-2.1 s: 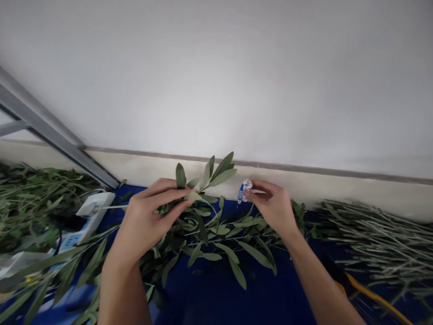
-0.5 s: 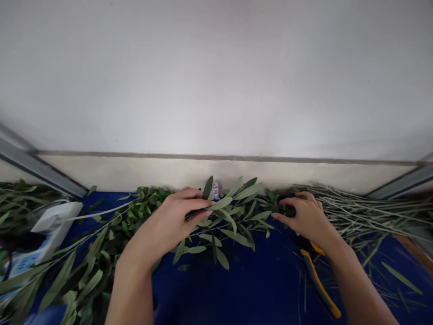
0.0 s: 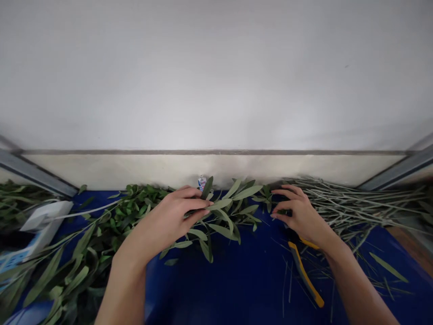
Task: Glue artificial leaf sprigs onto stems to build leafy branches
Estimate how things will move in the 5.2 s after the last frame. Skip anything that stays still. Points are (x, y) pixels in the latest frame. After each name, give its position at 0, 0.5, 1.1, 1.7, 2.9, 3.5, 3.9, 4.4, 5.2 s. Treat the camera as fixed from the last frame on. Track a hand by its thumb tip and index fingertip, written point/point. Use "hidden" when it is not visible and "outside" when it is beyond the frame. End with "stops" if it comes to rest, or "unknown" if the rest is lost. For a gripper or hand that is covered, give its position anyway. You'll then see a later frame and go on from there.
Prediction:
leafy artificial olive branch bunch: (210, 207) (211, 205) (209, 204) (202, 197) (220, 192) stops
small green leaf sprig: hidden (273, 197) (283, 188) (269, 173) (277, 196) (278, 196) (277, 197) (275, 199) (270, 200)
left hand: (206, 210)/(215, 209) (206, 208)/(214, 205) (204, 208)/(213, 205) (194, 195)/(204, 193) (210, 193)/(224, 191) (209, 193)/(224, 189) (208, 193)/(226, 190) (208, 196)/(225, 190) (209, 197)/(226, 195)
right hand: (273, 212)/(273, 216) (273, 191)/(269, 198) (283, 175)/(288, 177) (273, 180)/(270, 160) (256, 193)/(251, 197) (256, 196)/(254, 198) (254, 196)/(252, 198) (257, 196)/(251, 198) (253, 195)/(246, 198)

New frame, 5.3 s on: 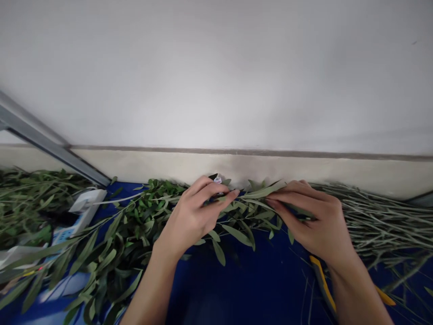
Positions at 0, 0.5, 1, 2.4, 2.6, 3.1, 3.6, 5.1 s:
leafy artificial olive branch bunch: (237, 199) (230, 206) (235, 212) (201, 194) (183, 187) (177, 196) (118, 203) (224, 227)
small green leaf sprig: (294, 209) (287, 201) hidden hidden hidden hidden hidden hidden
left hand: (225, 200)/(244, 199) (227, 207)/(235, 207) (239, 228)/(238, 210) (204, 200)/(207, 198) (186, 196)/(185, 196) (181, 204)/(177, 207) (120, 211)/(121, 214) (236, 223)/(237, 197)
right hand: (272, 202)/(266, 204) (273, 200)/(268, 199) (294, 183)/(292, 181) (288, 199)/(293, 188) (283, 218)/(278, 200) (267, 196)/(269, 184) (212, 247)/(208, 251) (300, 198)/(297, 190)

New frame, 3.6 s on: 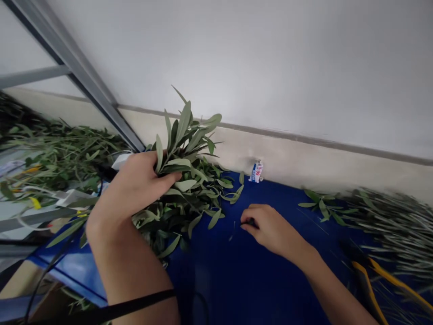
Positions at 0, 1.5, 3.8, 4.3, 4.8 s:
leafy artificial olive branch bunch: (173, 162) (275, 208) (218, 186) (211, 199) (228, 194)
left hand: (175, 171)/(173, 174) (296, 207)/(291, 182) (205, 168)/(205, 170) unknown
right hand: (245, 225)/(242, 229) (373, 195)/(369, 186) (263, 212)/(253, 206) (274, 218)/(262, 198) (286, 215)/(274, 208)

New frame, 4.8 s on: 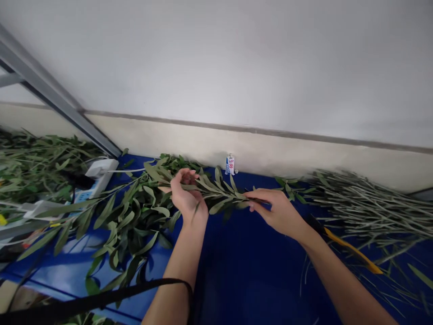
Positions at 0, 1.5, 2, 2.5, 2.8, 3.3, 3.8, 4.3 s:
leafy artificial olive branch bunch: (200, 190) (185, 197) (185, 197) (180, 195) (180, 194) (180, 194) (198, 203) (198, 203)
bare forked green stem: hidden hidden hidden hidden hidden outside (389, 192) (391, 198)
left hand: (178, 172)/(180, 172) (270, 209)/(271, 203) (271, 187)/(276, 182) (274, 191)/(277, 187) (287, 200)/(293, 197) (300, 206)/(312, 201) (289, 182)/(290, 174) (306, 186)/(300, 185)

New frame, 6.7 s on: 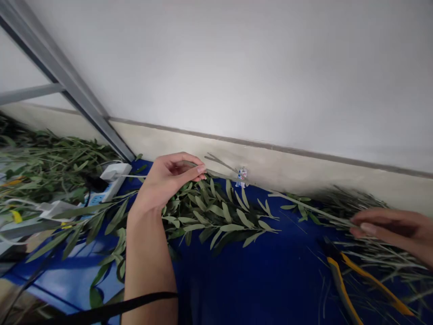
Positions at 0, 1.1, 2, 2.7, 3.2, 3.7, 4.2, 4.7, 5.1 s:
small blue and white glue tube: (242, 177) (242, 177) (242, 177) (242, 177) (242, 177) (242, 177) (244, 173) (325, 179) (369, 212)
bare forked green stem: (277, 194) (271, 220) (269, 242) (278, 237) (277, 234) (256, 209) (215, 190) (220, 202) (230, 193)
left hand: (208, 167)/(205, 166) (305, 195)/(302, 179) (289, 253)/(278, 248) (279, 257)/(272, 249) (308, 240)/(292, 234) (283, 205)/(269, 210) (242, 168)/(242, 155) (263, 182)/(265, 176) (281, 191)/(283, 182)
right hand: (360, 228)/(352, 220) (338, 201)/(308, 200) (332, 229)/(328, 232) (343, 212)/(337, 213) (345, 216)/(342, 213) (319, 185)/(307, 180) (237, 175)/(243, 182) (332, 167)/(322, 175) (367, 204)/(355, 207)

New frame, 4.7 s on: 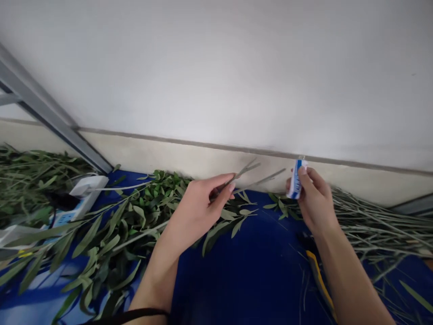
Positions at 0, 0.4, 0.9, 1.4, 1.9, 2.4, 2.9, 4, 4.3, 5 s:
small blue and white glue tube: (297, 179) (335, 206) (313, 199) (313, 199) (312, 199) (311, 199) (313, 199) (293, 194) (241, 181) (228, 183)
bare forked green stem: (196, 211) (207, 201) (221, 198) (223, 198) (224, 199) (224, 198) (225, 198) (179, 196) (126, 202) (108, 212)
left hand: (237, 187)/(241, 181) (256, 194)/(259, 185) (254, 186)/(265, 176) (257, 188)/(267, 176) (258, 188)/(268, 177) (258, 188)/(270, 176) (258, 188)/(271, 175) (220, 174)/(226, 161) (174, 170)/(179, 163) (163, 178)/(171, 176)
right hand: (300, 168)/(294, 175) (331, 199)/(323, 203) (311, 197)/(305, 206) (312, 197)/(308, 206) (312, 197)/(306, 207) (310, 198)/(302, 202) (313, 197)/(304, 201) (292, 188)/(290, 184) (238, 179)/(243, 175) (228, 181)/(235, 182)

